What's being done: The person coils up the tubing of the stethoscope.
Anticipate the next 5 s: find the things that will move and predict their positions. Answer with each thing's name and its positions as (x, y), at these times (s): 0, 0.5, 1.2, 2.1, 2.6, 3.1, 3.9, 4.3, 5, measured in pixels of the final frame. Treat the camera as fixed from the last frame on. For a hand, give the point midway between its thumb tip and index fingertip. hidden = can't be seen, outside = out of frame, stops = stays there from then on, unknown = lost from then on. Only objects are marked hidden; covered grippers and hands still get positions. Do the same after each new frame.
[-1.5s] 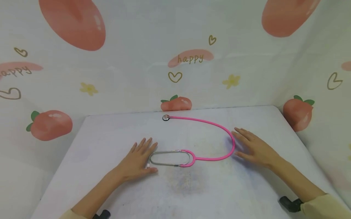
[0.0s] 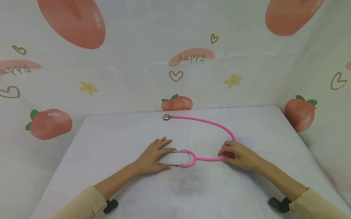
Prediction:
pink stethoscope: (195, 158) (195, 152) (190, 144) (194, 144) (198, 138) (198, 132) (193, 139) (189, 138) (183, 124)
left hand: (172, 161) (170, 155) (163, 147) (166, 144) (173, 143) (178, 137) (182, 140) (177, 139) (165, 127)
right hand: (220, 161) (223, 153) (222, 143) (213, 126) (200, 119) (192, 116) (184, 128) (191, 122) (198, 121)

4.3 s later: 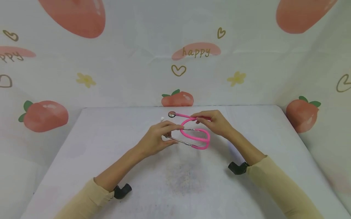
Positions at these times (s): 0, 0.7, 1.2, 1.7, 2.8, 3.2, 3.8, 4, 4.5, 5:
pink stethoscope: (191, 136) (184, 122) (183, 122) (182, 123) (182, 128) (181, 128) (183, 132) (184, 134) (184, 133) (189, 137)
left hand: (179, 137) (167, 124) (165, 123) (166, 124) (166, 126) (167, 126) (172, 132) (172, 133) (174, 138) (179, 143)
right hand: (193, 119) (200, 119) (196, 129) (195, 138) (197, 142) (195, 143) (192, 138) (190, 134) (187, 126) (188, 115)

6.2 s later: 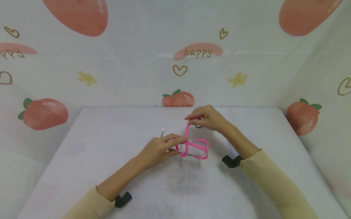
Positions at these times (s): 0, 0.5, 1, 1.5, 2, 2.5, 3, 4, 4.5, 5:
pink stethoscope: (189, 144) (191, 149) (185, 137) (179, 127) (177, 121) (174, 116) (174, 117) (176, 122) (180, 127) (184, 133)
left hand: (182, 149) (185, 152) (178, 143) (170, 134) (168, 127) (164, 121) (166, 119) (169, 124) (173, 128) (176, 134)
right hand: (186, 123) (184, 126) (191, 115) (198, 107) (195, 123) (195, 129) (193, 139) (194, 142) (191, 137) (193, 131)

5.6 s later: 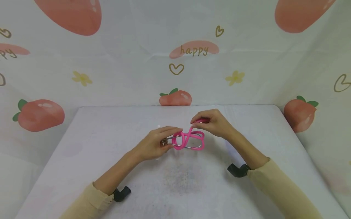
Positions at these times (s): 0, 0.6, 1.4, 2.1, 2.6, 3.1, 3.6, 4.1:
pink stethoscope: (185, 139) (185, 138) (180, 130) (179, 126) (178, 123) (179, 123) (176, 117) (176, 118)
left hand: (176, 140) (175, 141) (170, 132) (169, 130) (169, 126) (170, 127) (168, 120) (167, 120)
right hand: (191, 126) (188, 123) (192, 121) (193, 127) (188, 133) (188, 133) (189, 126) (189, 128)

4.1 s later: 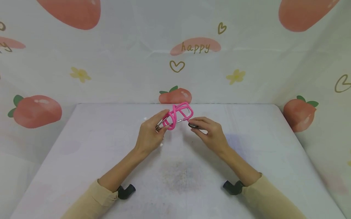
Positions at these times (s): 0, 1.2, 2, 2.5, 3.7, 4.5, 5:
pink stethoscope: (176, 116) (180, 122) (182, 122) stops
left hand: (167, 119) (171, 126) (173, 127) (173, 128) (177, 129) stops
right hand: (189, 127) (192, 120) (189, 118) stops

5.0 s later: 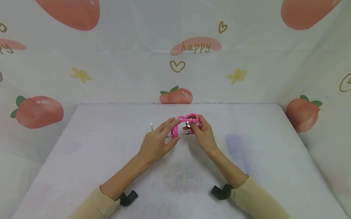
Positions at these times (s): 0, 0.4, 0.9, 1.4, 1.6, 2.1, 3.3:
pink stethoscope: (182, 125) (183, 125) (183, 125) (183, 127) (183, 127) (183, 129) (191, 135)
left hand: (178, 131) (179, 130) (178, 130) (178, 131) (177, 131) (177, 133) (177, 144)
right hand: (187, 120) (189, 119) (187, 121) (187, 124) (188, 124) (193, 128) (204, 136)

